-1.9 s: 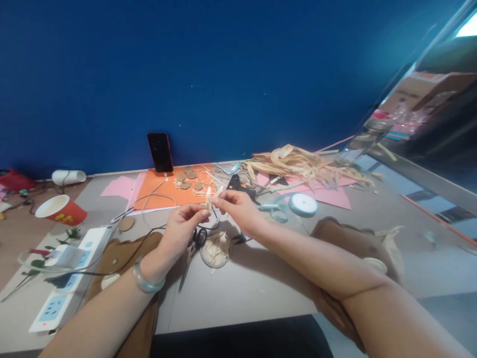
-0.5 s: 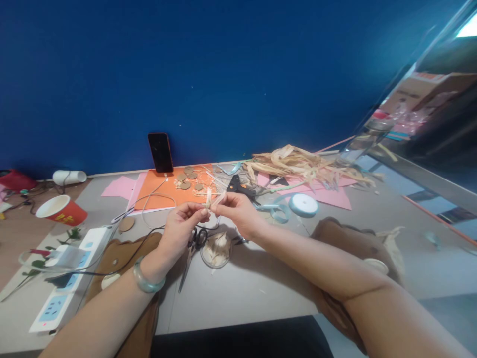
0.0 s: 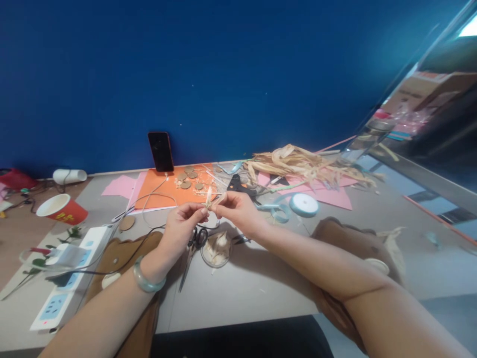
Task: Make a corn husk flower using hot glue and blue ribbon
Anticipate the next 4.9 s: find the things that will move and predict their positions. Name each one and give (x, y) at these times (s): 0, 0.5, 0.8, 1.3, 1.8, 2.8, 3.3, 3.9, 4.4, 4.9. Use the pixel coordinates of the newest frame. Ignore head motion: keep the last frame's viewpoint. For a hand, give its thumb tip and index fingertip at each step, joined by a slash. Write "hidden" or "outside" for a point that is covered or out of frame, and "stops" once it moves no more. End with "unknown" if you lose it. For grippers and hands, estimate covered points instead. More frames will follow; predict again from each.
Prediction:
corn husk flower: (210, 199) (209, 199) (211, 199) (210, 200) (210, 201) (210, 199) (211, 200) (211, 201) (203, 196) (198, 191)
left hand: (209, 209)/(207, 209) (209, 209)/(206, 210) (211, 211)/(209, 212) (210, 210)/(209, 212) (212, 212)/(211, 211) (210, 211)/(208, 212) (210, 211)/(209, 214) (211, 211)/(209, 212) (204, 205)/(201, 207) (199, 202)/(197, 203)
right hand: (209, 206)/(218, 210) (210, 205)/(216, 208) (208, 206)/(214, 209) (209, 207)/(213, 212) (209, 207)/(215, 211) (213, 200)/(218, 208) (212, 204)/(217, 212) (211, 205)/(216, 213) (235, 186)/(235, 185) (245, 194)/(242, 183)

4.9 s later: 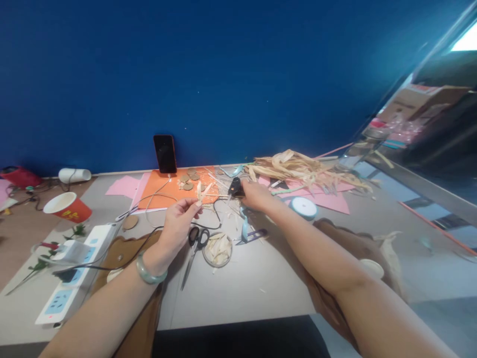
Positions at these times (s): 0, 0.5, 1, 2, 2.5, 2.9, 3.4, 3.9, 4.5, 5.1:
black hot glue gun: (236, 187) (251, 152) (204, 196) stops
right hand: (246, 196)/(243, 186) (250, 165)/(248, 160) (219, 206)/(224, 211) stops

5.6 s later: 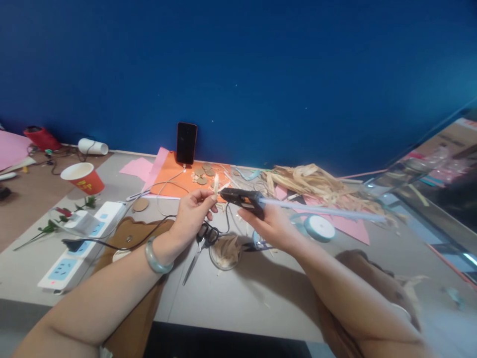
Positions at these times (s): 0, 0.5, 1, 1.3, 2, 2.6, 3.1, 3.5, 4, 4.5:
corn husk flower: (218, 185) (221, 188) (232, 198) (232, 199) (239, 200) (237, 200) (234, 199) (231, 198) stops
black hot glue gun: (244, 199) (281, 183) (270, 190) (270, 189) (271, 189) (270, 188) (268, 190) (265, 190) stops
left hand: (219, 195)/(217, 197) (224, 198)/(220, 201) (233, 210)/(227, 210) (233, 210)/(227, 211) (237, 214)/(231, 215) (236, 213)/(229, 214) (235, 210)/(227, 212) (227, 209)/(223, 210) (222, 208)/(221, 209) (223, 207)/(221, 210)
right hand: (240, 209)/(246, 218) (248, 198)/(255, 197) (239, 205)/(248, 202) (239, 204)/(248, 201) (240, 205)/(248, 208) (240, 205)/(246, 204) (238, 207)/(240, 207) (237, 208)/(237, 206) (237, 211)/(234, 207) (238, 212)/(240, 208)

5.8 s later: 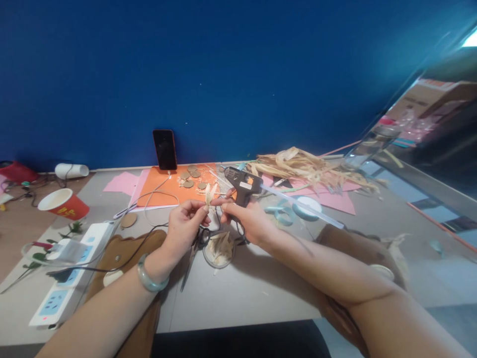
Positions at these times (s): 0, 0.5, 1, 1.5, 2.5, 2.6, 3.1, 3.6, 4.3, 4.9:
corn husk flower: (210, 194) (211, 194) (207, 193) (211, 192) (215, 188) (215, 188) (209, 192) (206, 195) (179, 182) (194, 186)
black hot glue gun: (243, 182) (240, 184) (240, 187) (242, 187) (249, 183) (249, 183) (244, 186) (239, 191) (235, 186) (234, 187)
left hand: (212, 205)/(207, 208) (212, 206)/(207, 209) (211, 205)/(207, 207) (214, 208)/(213, 209) (192, 205)/(194, 212) (194, 204)/(196, 214) (215, 209)/(213, 207) (213, 210)/(209, 212) (187, 193)/(182, 196) (198, 198)/(195, 200)
right hand: (222, 205)/(224, 202) (220, 209)/(222, 204) (214, 212)/(220, 204) (213, 211)/(219, 211) (219, 204)/(228, 201) (219, 205)/(227, 202) (214, 209)/(221, 212) (212, 211)/(218, 209) (244, 193)/(244, 183) (231, 208)/(227, 200)

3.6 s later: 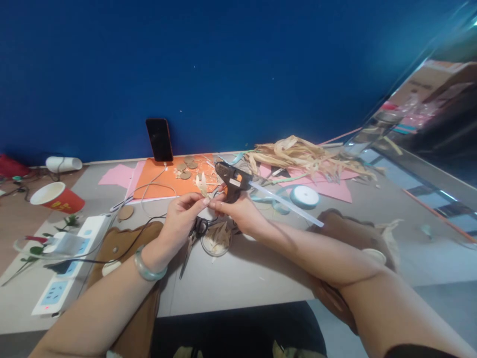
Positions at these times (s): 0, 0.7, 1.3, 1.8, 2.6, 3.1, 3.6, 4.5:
corn husk flower: (203, 186) (174, 173) (189, 177) (196, 180) (197, 180) (204, 185) (209, 187) (212, 190)
corn husk petal: hidden hidden hidden hidden (211, 203) (218, 189) stops
left hand: (209, 200)/(205, 203) (183, 184)/(178, 187) (195, 189)/(192, 191) (199, 193)/(196, 194) (200, 193)/(197, 193) (209, 198)/(206, 199) (216, 201)/(209, 203) (217, 203)/(211, 206)
right hand: (209, 202)/(215, 200) (242, 184)/(242, 173) (228, 199)/(225, 190) (217, 226)/(222, 228) (212, 206)/(215, 208) (218, 189)/(223, 192) stops

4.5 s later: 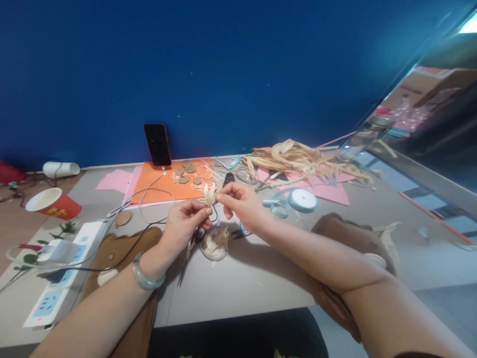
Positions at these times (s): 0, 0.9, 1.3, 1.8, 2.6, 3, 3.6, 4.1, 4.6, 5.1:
corn husk flower: (209, 194) (210, 195) (208, 193) (209, 194) (209, 194) (210, 195) (201, 188) (192, 183) stops
black hot glue gun: (229, 179) (229, 179) (229, 179) (229, 179) (229, 179) (229, 179) (231, 184) (236, 168) (221, 182) (216, 192)
corn husk petal: (215, 194) (215, 195) (214, 194) (215, 196) (215, 196) (215, 195) (206, 189) (197, 183) stops
left hand: (214, 208)/(209, 210) (214, 209)/(209, 207) (214, 209)/(208, 209) (215, 209)/(210, 209) (215, 209)/(209, 211) (214, 210)/(208, 210) (208, 203)/(200, 203) (197, 195)/(193, 198) stops
right hand: (215, 195)/(221, 198) (215, 195)/(221, 198) (214, 193)/(221, 198) (214, 194)/(221, 198) (209, 202)/(217, 205) (210, 201)/(218, 206) (241, 192)/(242, 187) (243, 178)/(242, 166) (224, 194)/(224, 195) (220, 202)/(220, 203)

